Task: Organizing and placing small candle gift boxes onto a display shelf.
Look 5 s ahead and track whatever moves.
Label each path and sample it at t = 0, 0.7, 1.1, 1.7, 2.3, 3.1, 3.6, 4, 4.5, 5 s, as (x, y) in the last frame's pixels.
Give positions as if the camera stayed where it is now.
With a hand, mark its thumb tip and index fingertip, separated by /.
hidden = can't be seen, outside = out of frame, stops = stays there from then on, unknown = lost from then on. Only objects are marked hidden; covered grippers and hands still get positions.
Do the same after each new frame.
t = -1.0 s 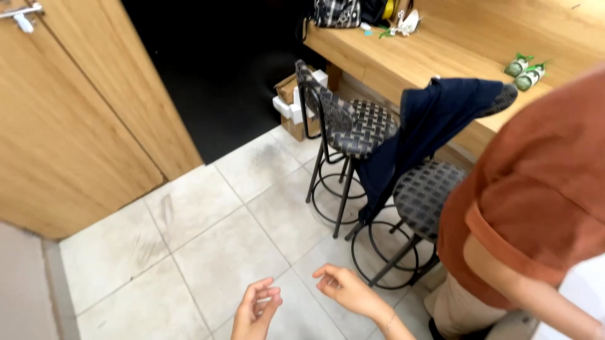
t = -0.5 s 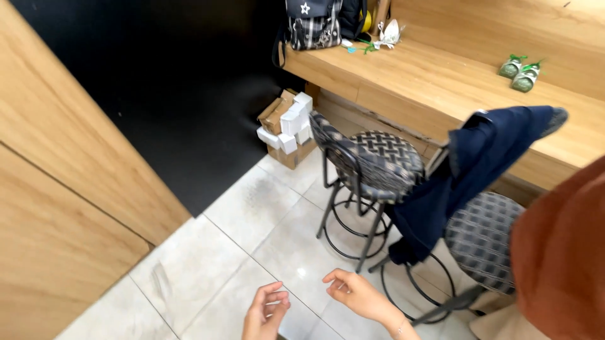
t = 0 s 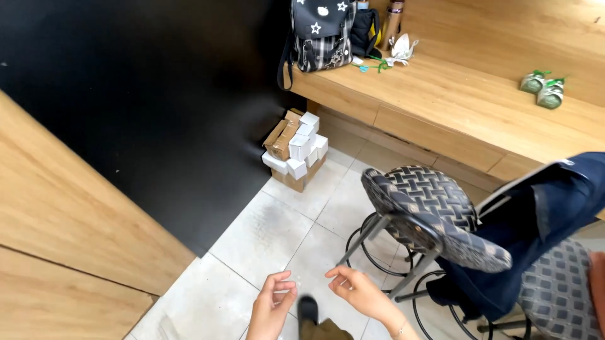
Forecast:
small green and white gift box: (550, 96) (550, 96) (550, 96) (550, 96) (550, 96) (550, 96) (550, 96) (600, 90) (562, 46) (491, 9)
left hand: (295, 290)/(289, 274) (292, 172)/(291, 165) (311, 143)/(314, 138) (376, 99)/(381, 97) (463, 87)/(465, 87) (486, 56)/(489, 57) (478, 93)/(474, 94) (445, 120)/(444, 129) (499, 64)/(486, 68) (448, 37)/(442, 38)
right hand: (332, 287)/(328, 278) (312, 171)/(310, 166) (325, 151)/(329, 149) (405, 114)/(409, 116) (494, 92)/(495, 97) (547, 53)/(547, 61) outside outside (563, 55)/(571, 56) (484, 30)/(489, 28)

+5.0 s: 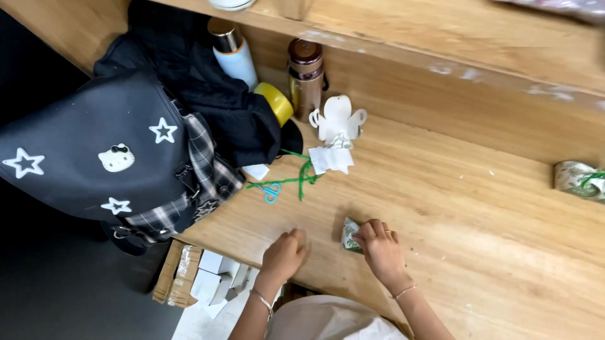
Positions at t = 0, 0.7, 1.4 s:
small green and white gift box: (354, 235) (361, 246) (361, 246)
green ribbon piece: (304, 177) (312, 187) (321, 221)
left hand: (306, 247)/(299, 236) (308, 207)/(302, 206) (324, 250)/(326, 249)
right hand: (354, 239)/(361, 232) (373, 289)/(374, 275) (372, 296)/(372, 272)

